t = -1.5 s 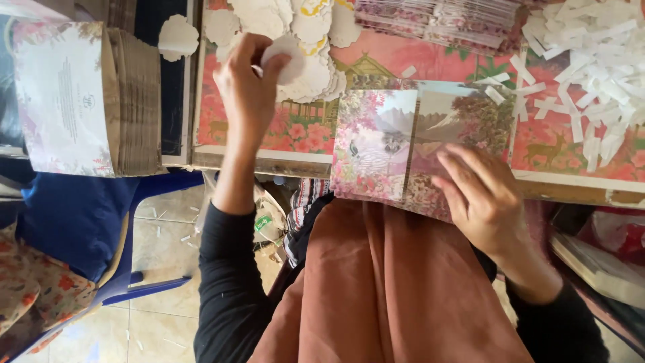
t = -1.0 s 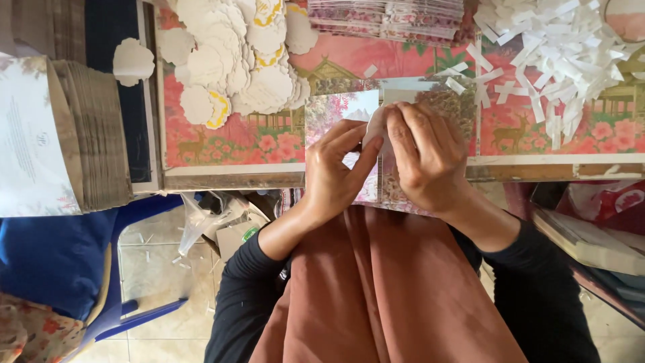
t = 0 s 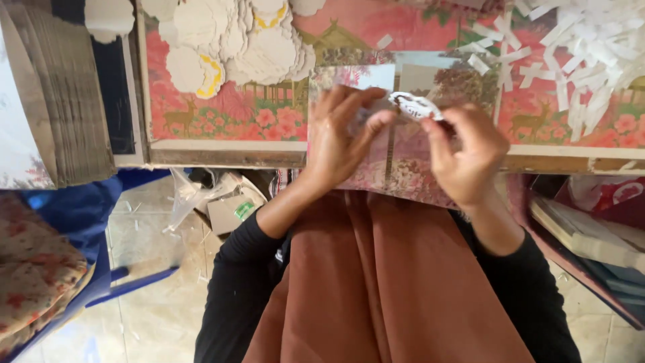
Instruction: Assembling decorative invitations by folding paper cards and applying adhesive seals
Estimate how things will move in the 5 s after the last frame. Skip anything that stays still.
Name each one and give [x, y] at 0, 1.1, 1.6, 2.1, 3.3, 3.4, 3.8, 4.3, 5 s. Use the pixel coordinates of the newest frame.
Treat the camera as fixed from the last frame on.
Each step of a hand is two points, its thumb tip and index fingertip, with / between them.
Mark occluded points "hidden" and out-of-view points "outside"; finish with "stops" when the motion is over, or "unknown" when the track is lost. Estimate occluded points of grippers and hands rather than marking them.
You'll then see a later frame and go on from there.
white and gold monogram seal: [415, 105] [390, 126] [388, 126] [389, 125] hidden hidden hidden hidden hidden
white and gold monogram seal: [185, 69] [185, 69] [185, 69] [186, 69] [390, 137] [396, 134] [403, 116] [404, 110] [376, 126]
left hand: [391, 116]/[382, 99] [372, 120]/[362, 118] [380, 131]/[361, 119] [209, 76]/[184, 59] [386, 143]/[389, 122] [391, 145]/[397, 132] [389, 128]/[393, 116] [366, 126]/[362, 113] [367, 130]/[348, 141]
right hand: [424, 118]/[432, 115] [401, 124]/[409, 115] [408, 98]/[418, 87] unknown

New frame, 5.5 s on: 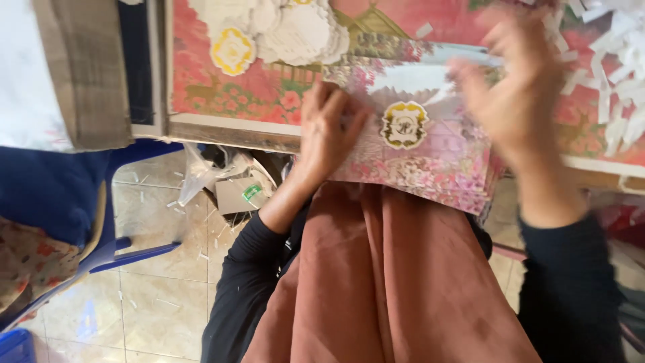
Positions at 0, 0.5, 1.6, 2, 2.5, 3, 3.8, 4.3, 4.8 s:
floral gatefold invitation card: hidden outside [420, 141] [420, 141] [420, 141] [420, 141] [411, 132] [409, 130] [425, 134]
white and gold monogram seal: [233, 50] [232, 45] [425, 121] [440, 119] [439, 108] [453, 127] [408, 133] [406, 131] [429, 126]
left hand: [367, 110]/[350, 114] [247, 53]/[219, 40] [416, 137]/[422, 144] [430, 133]/[415, 151] [442, 135]/[435, 91] [445, 157]/[435, 109] [401, 132]/[379, 140] [400, 130]/[375, 136] [280, 62]/[245, 40]
right hand: [453, 44]/[479, 33] outside [434, 110]/[443, 92] [470, 98]/[469, 85] [444, 135]/[444, 127] [466, 135]/[475, 131] [423, 140]/[431, 115] [438, 104]/[445, 91] outside

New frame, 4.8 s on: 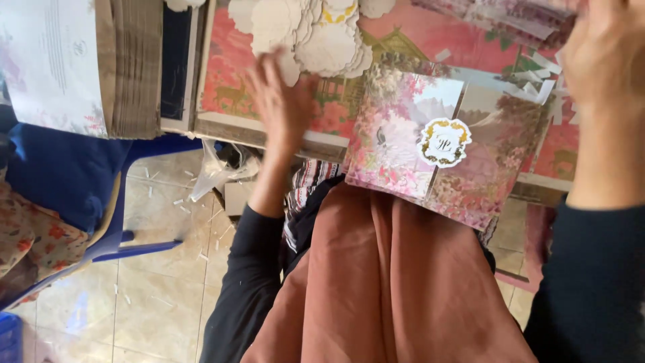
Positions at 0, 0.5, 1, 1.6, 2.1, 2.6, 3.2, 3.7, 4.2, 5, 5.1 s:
white and gold monogram seal: [286, 68] [331, 90] [431, 147] [442, 136] [443, 119] [431, 138] [415, 143] [415, 142] [417, 140] hidden hidden
white and gold monogram seal: hidden hidden hidden hidden hidden hidden hidden hidden hidden [259, 51] [290, 60]
left hand: [307, 70]/[279, 48] [334, 92]/[324, 94] [428, 160]/[425, 153] [441, 149]/[444, 143] [429, 128]/[414, 155] [397, 128]/[397, 131] [405, 135]/[385, 144] [400, 132]/[376, 135] [271, 38]/outside [263, 60]/[256, 58] [291, 69]/[285, 85]
right hand: [586, 7]/[590, 1] [425, 211]/[451, 171] [452, 148]/[463, 129] [469, 139]/[467, 138] [524, 108]/[540, 113] [445, 139]/[445, 133] [429, 137]/[439, 126] [452, 100]/[481, 84] unknown

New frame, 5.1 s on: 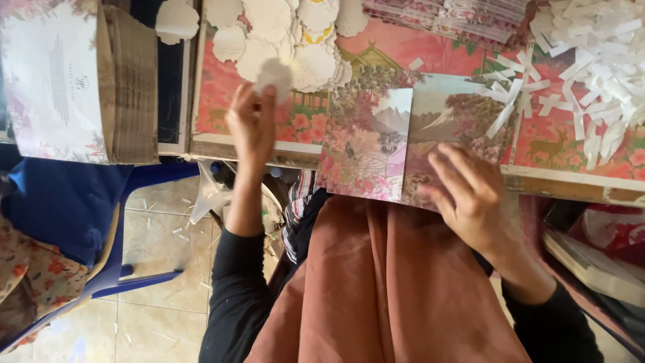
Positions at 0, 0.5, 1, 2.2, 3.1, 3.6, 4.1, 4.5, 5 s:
white and gold monogram seal: [274, 80] [427, 130] [425, 119] [404, 142] [401, 146] stops
left hand: [276, 88]/[272, 103] [421, 154]/[423, 158] [414, 137]/[404, 156] [394, 146]/[375, 155] [403, 145]/[402, 150] [406, 175]/[411, 174] [419, 260]/[419, 245] [362, 163]/[371, 151] [395, 161]/[387, 160]
right hand: [415, 190]/[428, 158] [426, 127]/[432, 118] [505, 107]/[535, 83] [415, 142]/[419, 127] [400, 149]/[409, 168] [415, 168]/[426, 197] [425, 232]/[445, 248] [447, 220]/[449, 240] [423, 159]/[430, 182]

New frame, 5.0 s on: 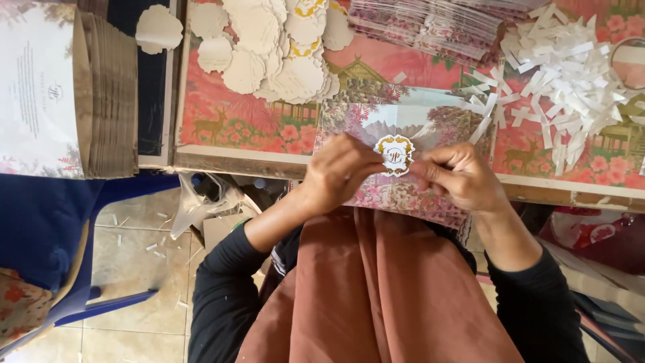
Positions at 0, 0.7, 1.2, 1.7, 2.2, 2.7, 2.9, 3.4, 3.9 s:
floral gatefold invitation card: hidden hidden hidden [420, 91] [398, 161] [403, 160] [403, 160] [403, 160] [390, 158]
white and gold monogram seal: [215, 53] [215, 53] [215, 53] [213, 50] [277, 74] [442, 144] [438, 141] [430, 138] [405, 147]
left hand: [385, 167]/[377, 166] [396, 211]/[400, 203] [204, 52]/[208, 34] [199, 75]/[217, 18] [276, 80]/[275, 83] [432, 158]/[432, 159] [429, 156]/[429, 158] [423, 147]/[403, 152] [380, 145]/[368, 147]
right hand: [411, 165]/[418, 187] [404, 198]/[423, 222] [477, 19]/outside [458, 121]/[469, 116] [415, 202]/[425, 172] [436, 151]/[442, 134] [437, 147]/[439, 141] [423, 148]/[442, 137] [420, 150]/[426, 126]

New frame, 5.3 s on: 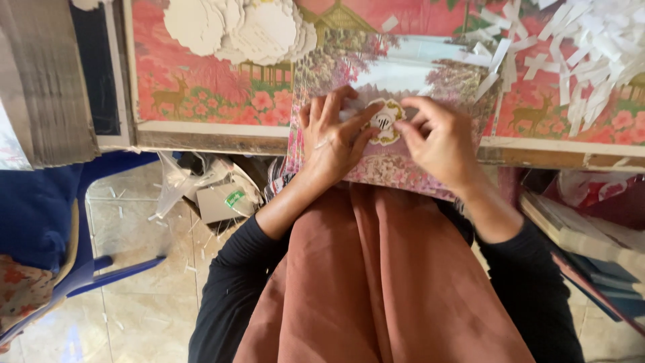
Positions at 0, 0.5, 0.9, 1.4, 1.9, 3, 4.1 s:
floral gatefold invitation card: hidden outside [386, 127] [384, 142] [383, 141] [383, 141] [374, 133]
white and gold monogram seal: hidden hidden hidden [326, 49] [407, 112] [413, 118] [384, 132]
left hand: [381, 128]/[379, 105] [283, 68]/[291, 74] outside [311, 68]/[291, 86] [406, 128]/[409, 124] [415, 129]/[400, 147] [361, 134]/[349, 142]
right hand: [403, 112]/[411, 92] outside [428, 159]/[426, 142] [411, 113]/[413, 93] [420, 99]/[421, 97] [428, 101]/[428, 98] [396, 135]/[402, 110]

